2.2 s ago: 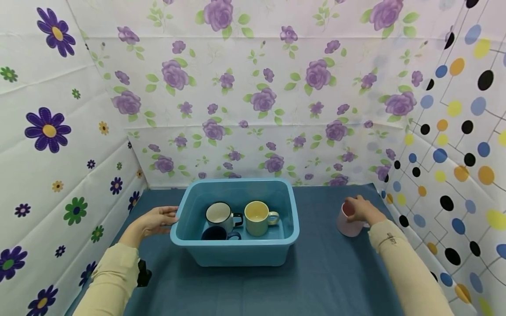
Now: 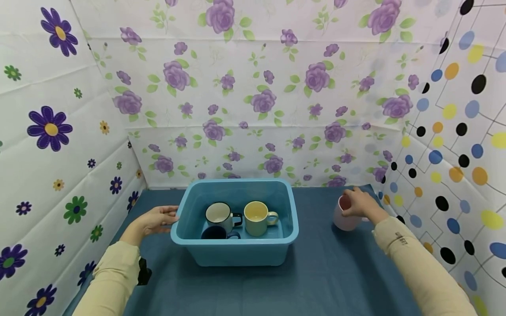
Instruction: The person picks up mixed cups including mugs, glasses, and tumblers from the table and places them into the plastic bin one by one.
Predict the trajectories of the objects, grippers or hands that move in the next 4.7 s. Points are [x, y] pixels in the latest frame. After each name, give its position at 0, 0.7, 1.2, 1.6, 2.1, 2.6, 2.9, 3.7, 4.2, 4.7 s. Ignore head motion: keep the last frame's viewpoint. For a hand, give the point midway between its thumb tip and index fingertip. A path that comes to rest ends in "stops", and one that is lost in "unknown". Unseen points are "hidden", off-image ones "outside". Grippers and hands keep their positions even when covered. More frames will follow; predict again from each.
pink mug: [346, 214] [340, 209] [334, 201] [328, 198] [320, 196] [302, 194] [293, 194] [264, 210] [259, 220] [260, 227]
right hand: [337, 202] [330, 196] [323, 189] [317, 187] [308, 185] [290, 183] [280, 184] [249, 199] [244, 209] [248, 216]

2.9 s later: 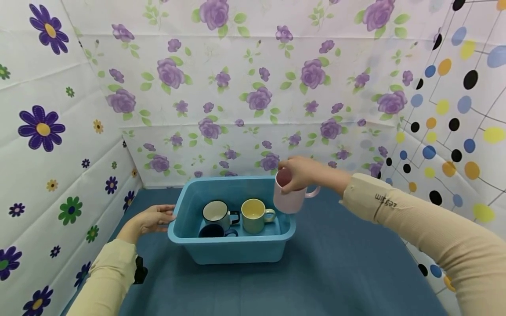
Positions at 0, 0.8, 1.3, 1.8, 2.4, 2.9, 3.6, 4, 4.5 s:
pink mug: [289, 191] [261, 208] [255, 218] [257, 224] [257, 228] stops
right hand: [277, 181] [246, 197] [241, 207] [245, 214] [247, 222] [248, 226] [249, 227] [249, 226] [253, 221]

